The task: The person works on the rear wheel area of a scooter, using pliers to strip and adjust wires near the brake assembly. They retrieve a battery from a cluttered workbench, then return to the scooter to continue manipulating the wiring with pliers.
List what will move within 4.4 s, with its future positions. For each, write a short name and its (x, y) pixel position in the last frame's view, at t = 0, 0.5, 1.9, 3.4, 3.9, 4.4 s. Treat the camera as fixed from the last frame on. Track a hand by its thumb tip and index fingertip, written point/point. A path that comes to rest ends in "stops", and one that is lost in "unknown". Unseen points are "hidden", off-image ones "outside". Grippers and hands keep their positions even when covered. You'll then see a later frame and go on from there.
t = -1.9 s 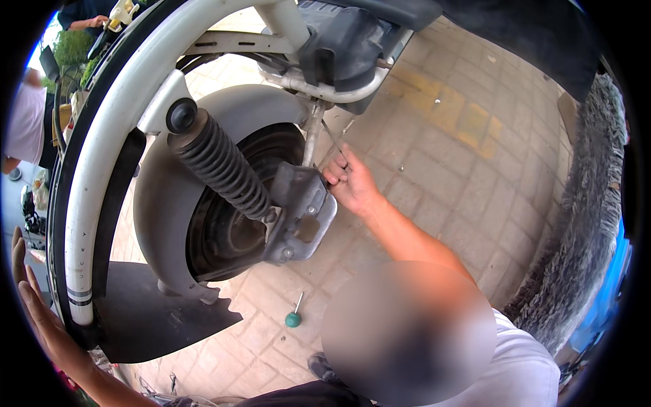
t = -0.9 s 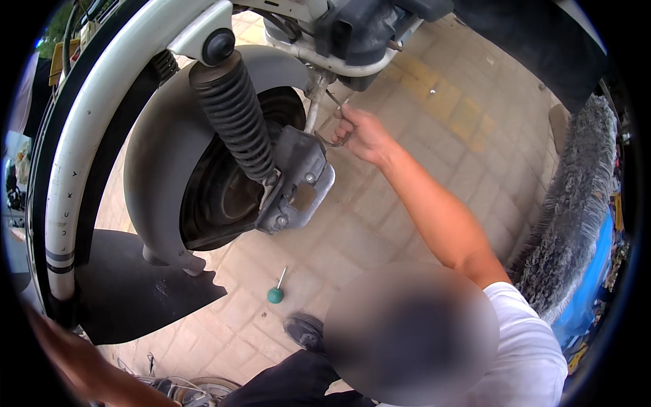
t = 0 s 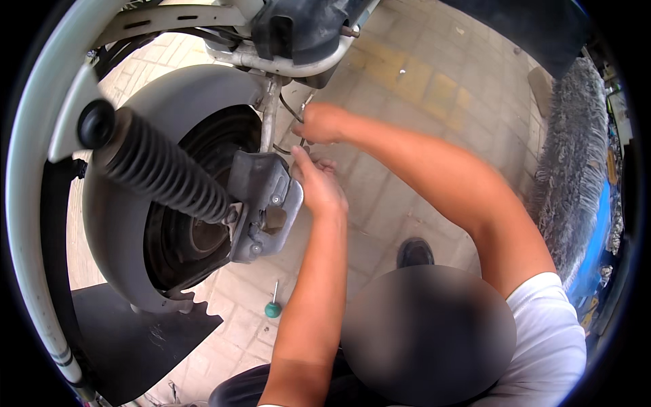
black scooter cable: (302, 127) (314, 115) (299, 103) (312, 113) (316, 114) (309, 123)
left hand: (295, 149)/(312, 151) (286, 134)/(307, 133) (289, 135)/(310, 140) (295, 140)/(299, 130) (292, 140)/(295, 134) (335, 161)/(354, 159)
right hand: (297, 129)/(315, 135) (308, 110)/(312, 129) (310, 127)/(316, 121) (316, 132)/(316, 124) (328, 117)/(330, 112) (330, 155)/(334, 144)

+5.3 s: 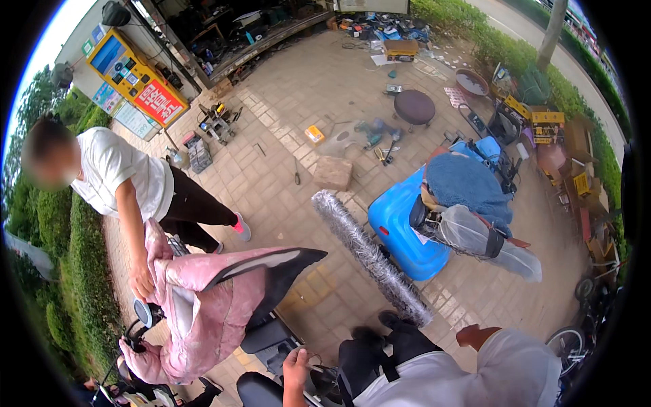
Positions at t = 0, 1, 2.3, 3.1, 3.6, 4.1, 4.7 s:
yellow and black pliers: (379, 155) (379, 155) (379, 155) (379, 155) (379, 153) (302, 70) (265, 33)
black electrical tape roll: (389, 160) (389, 160) (389, 160) (388, 160) (382, 153) (308, 68) (271, 18)
left hand: (302, 350)/(307, 349) (214, 211)/(217, 215) (234, 114)/(233, 118) (266, 128)/(262, 133) (255, 132)/(253, 137) (279, 87)/(287, 98) (265, 34)/(270, 36)
right hand: (462, 344)/(464, 342) (370, 231)/(377, 236) (366, 143)/(368, 150) (382, 162)/(387, 165) (376, 158)/(381, 159) (305, 75)/(308, 74) (271, 25)/(275, 24)

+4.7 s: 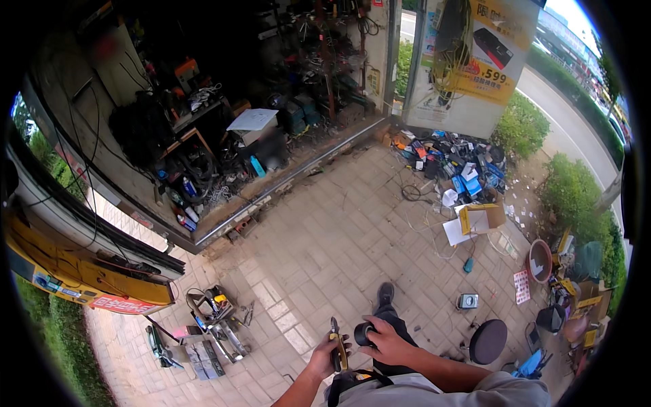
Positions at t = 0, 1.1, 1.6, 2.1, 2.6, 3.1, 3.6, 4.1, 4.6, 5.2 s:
yellow and black pliers: (337, 343) (339, 100) (335, 112) (327, 138) (330, 148) (328, 147) (326, 145) (312, 132) (308, 119) (317, 100)
black electrical tape roll: (364, 334) (297, 121) (294, 135) hidden hidden hidden hidden hidden hidden hidden
thin dark scrap wire: hidden hidden hidden hidden hidden (308, 159) (305, 158) (310, 139) (310, 123) (316, 113)
left hand: (333, 336)/(343, 335) (296, 128)/(302, 130) (290, 144)/(292, 145) (307, 160)/(308, 164) (307, 156)/(306, 156) (307, 161)/(306, 160) (304, 159)/(303, 158) (309, 141)/(308, 140) (310, 126)/(306, 122) (314, 120)/(312, 117)
right hand: (361, 354)/(368, 340) (351, 101)/(346, 108) (337, 117)/(343, 120) (331, 141)/(336, 144) (332, 151)/(338, 154) (330, 150)/(335, 152) (328, 149)/(334, 150) (312, 137)/(313, 140) (310, 122)/(311, 124) (319, 105)/(319, 106)

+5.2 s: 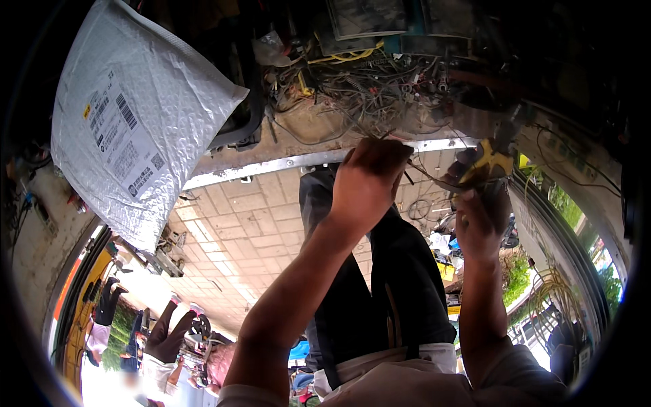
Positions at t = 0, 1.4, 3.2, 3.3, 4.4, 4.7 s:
yellow and black pliers: (492, 161) (412, 156) (420, 91) (421, 93) (446, 153) (512, 125)
black electrical tape roll: hidden (248, 167) (388, 85) (390, 87) (356, 183) (419, 181)
wire with white plastic connector: hidden hidden hidden hidden (346, 61) (402, 7)
left hand: (402, 164)/(407, 149) (236, 141)/(239, 139) (396, 93)/(388, 72) (396, 94)/(389, 74) (347, 159)/(319, 108) (414, 161)/(348, 63)
right hand: (466, 187)/(468, 159) (403, 167)/(400, 174) (414, 103)/(417, 103) (415, 103)/(417, 103) (440, 163)/(438, 170) (502, 139)/(494, 132)

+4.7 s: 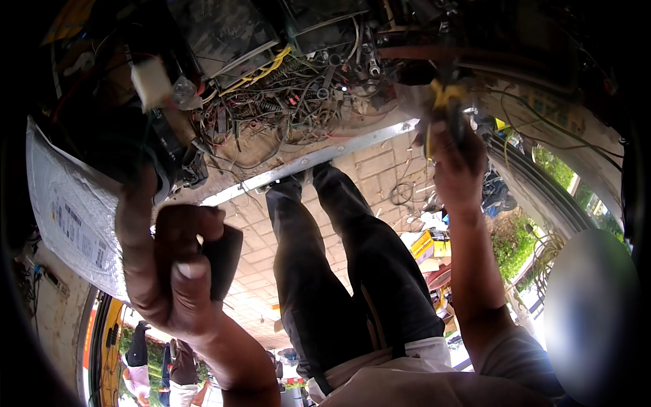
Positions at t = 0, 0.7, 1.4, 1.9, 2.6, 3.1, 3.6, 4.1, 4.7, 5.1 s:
yellow and black pliers: (445, 102) (413, 120) (420, 157) (371, 163) (355, 112) (339, 164) (322, 160) (348, 168) (326, 188) (372, 136)
black electrical tape roll: (221, 259) (290, 192) (283, 154) (280, 131) (272, 139) (286, 188) (254, 167) (273, 185) (311, 212) (308, 206)
left hand: (188, 254)/(131, 177) (285, 172)/(282, 173) (294, 119)/(282, 124) (281, 125)/(272, 125) (275, 131)/(269, 133) (280, 168)/(281, 177) (250, 143)/(245, 133) (277, 162)/(276, 158) (323, 180)/(323, 175) (317, 174)/(318, 172)
right hand: (430, 124)/(424, 116) (438, 127)/(396, 129) (438, 181)/(407, 167) (372, 185)/(370, 179) (350, 119)/(351, 129) (334, 174)/(339, 184) (324, 165)/(327, 184) (338, 188)/(346, 191) (328, 210)/(331, 201) (363, 137)/(365, 138)

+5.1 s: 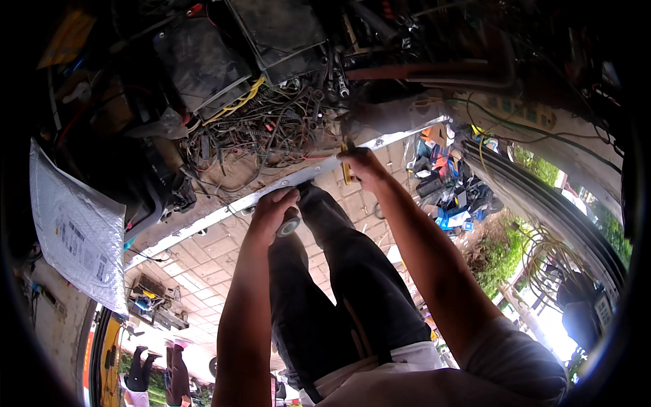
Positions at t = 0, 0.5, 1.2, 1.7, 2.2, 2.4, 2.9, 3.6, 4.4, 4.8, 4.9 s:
yellow and black pliers: (346, 155) (342, 125) (347, 100) (335, 160) (323, 173) (319, 175) (322, 173) (289, 171) (309, 192) (319, 193) (318, 193)
black electrical tape roll: (289, 223) (279, 222) (274, 233) (221, 194) (240, 219) (242, 216) hidden hidden hidden hidden (260, 213)
left hand: (295, 193)/(297, 192) (287, 190)/(289, 192) (278, 202)/(281, 203) (230, 193)/(217, 185) (237, 188)/(234, 186) (238, 188)/(242, 188) (208, 168)/(206, 164) (222, 197)/(202, 174) (259, 181)/(253, 174) (257, 224)/(257, 225) (265, 212)/(259, 212)
right hand: (337, 156)/(339, 157) (334, 133)/(334, 127) (340, 100)/(339, 98) (337, 156)/(328, 160) (322, 175)/(317, 175) (317, 178)/(313, 178) (320, 177)/(316, 176) (288, 184)/(299, 187) (305, 199)/(316, 208) (312, 202)/(324, 211) (313, 202)/(324, 211)

